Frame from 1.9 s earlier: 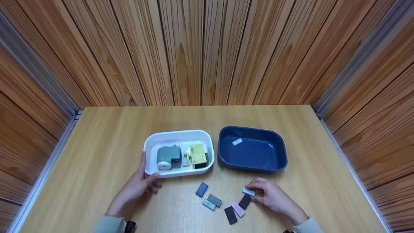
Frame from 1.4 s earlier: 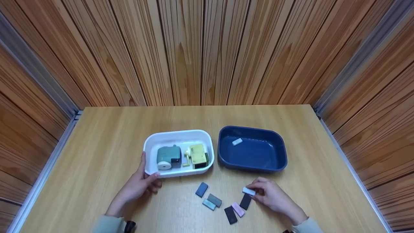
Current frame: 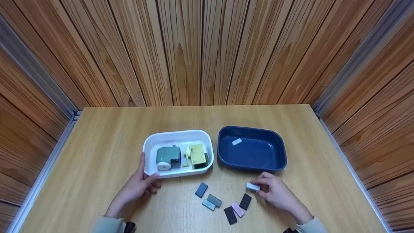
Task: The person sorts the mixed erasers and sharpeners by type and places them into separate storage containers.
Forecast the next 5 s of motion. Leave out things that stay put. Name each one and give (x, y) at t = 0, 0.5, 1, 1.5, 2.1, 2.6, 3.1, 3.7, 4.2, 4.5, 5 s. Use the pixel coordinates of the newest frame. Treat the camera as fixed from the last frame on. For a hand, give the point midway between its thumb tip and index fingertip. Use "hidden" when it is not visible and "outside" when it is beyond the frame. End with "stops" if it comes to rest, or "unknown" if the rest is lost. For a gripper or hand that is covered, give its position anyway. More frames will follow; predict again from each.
white eraser: (253, 187) (253, 185) (257, 178) (257, 171) (256, 161) (253, 150) (251, 142) (252, 138) (248, 159) stops
right hand: (257, 188) (256, 186) (259, 180) (260, 172) (259, 161) (257, 151) (254, 143) (256, 140) stops

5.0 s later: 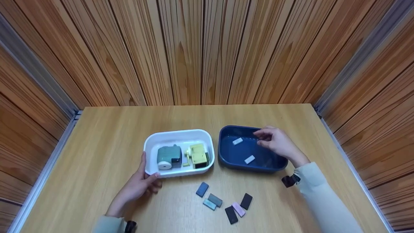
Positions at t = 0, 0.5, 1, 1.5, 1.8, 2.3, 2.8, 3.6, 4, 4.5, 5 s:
right hand: (259, 139) (258, 143) (257, 151) (255, 164) (255, 172) (253, 184) (249, 193) (248, 199) stops

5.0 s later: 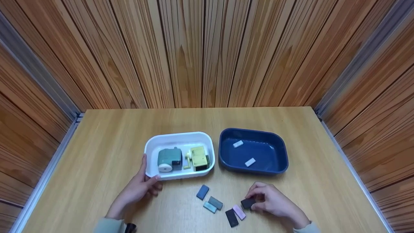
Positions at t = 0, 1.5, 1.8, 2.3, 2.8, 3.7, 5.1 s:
black eraser: (248, 203) (261, 179) (261, 173) (261, 161) (260, 152) (258, 139) (251, 146)
right hand: (250, 204) (262, 180) (263, 174) (263, 162) (263, 154) (261, 141) (263, 142)

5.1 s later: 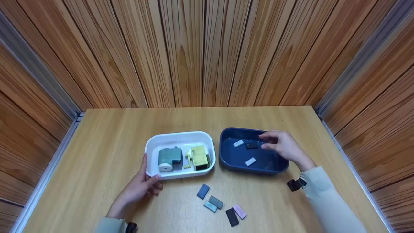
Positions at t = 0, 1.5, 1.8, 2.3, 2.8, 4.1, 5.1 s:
pink eraser: (239, 212) (239, 212) (239, 212) (239, 212) (239, 212) (240, 212) (244, 200)
right hand: (263, 142) (256, 169) (251, 181) (247, 195) (241, 211) (241, 212) (244, 201)

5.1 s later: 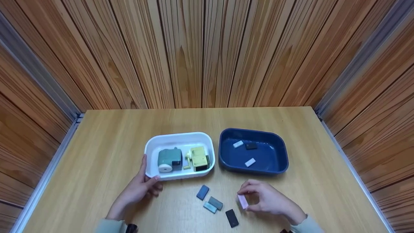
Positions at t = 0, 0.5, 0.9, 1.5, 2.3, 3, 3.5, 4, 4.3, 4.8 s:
pink eraser: (243, 201) (249, 189) (253, 175) (257, 159) (268, 145) (275, 143) (256, 161) stops
right hand: (243, 202) (249, 189) (254, 176) (259, 160) (270, 146) (277, 143) (277, 143) (278, 145) (278, 145) (275, 149)

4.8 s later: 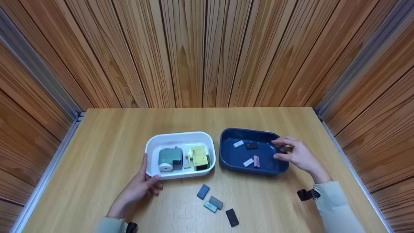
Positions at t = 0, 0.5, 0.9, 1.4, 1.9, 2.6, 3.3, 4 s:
right hand: (276, 149) (271, 156) (265, 165) (257, 181) (245, 200) (232, 216) stops

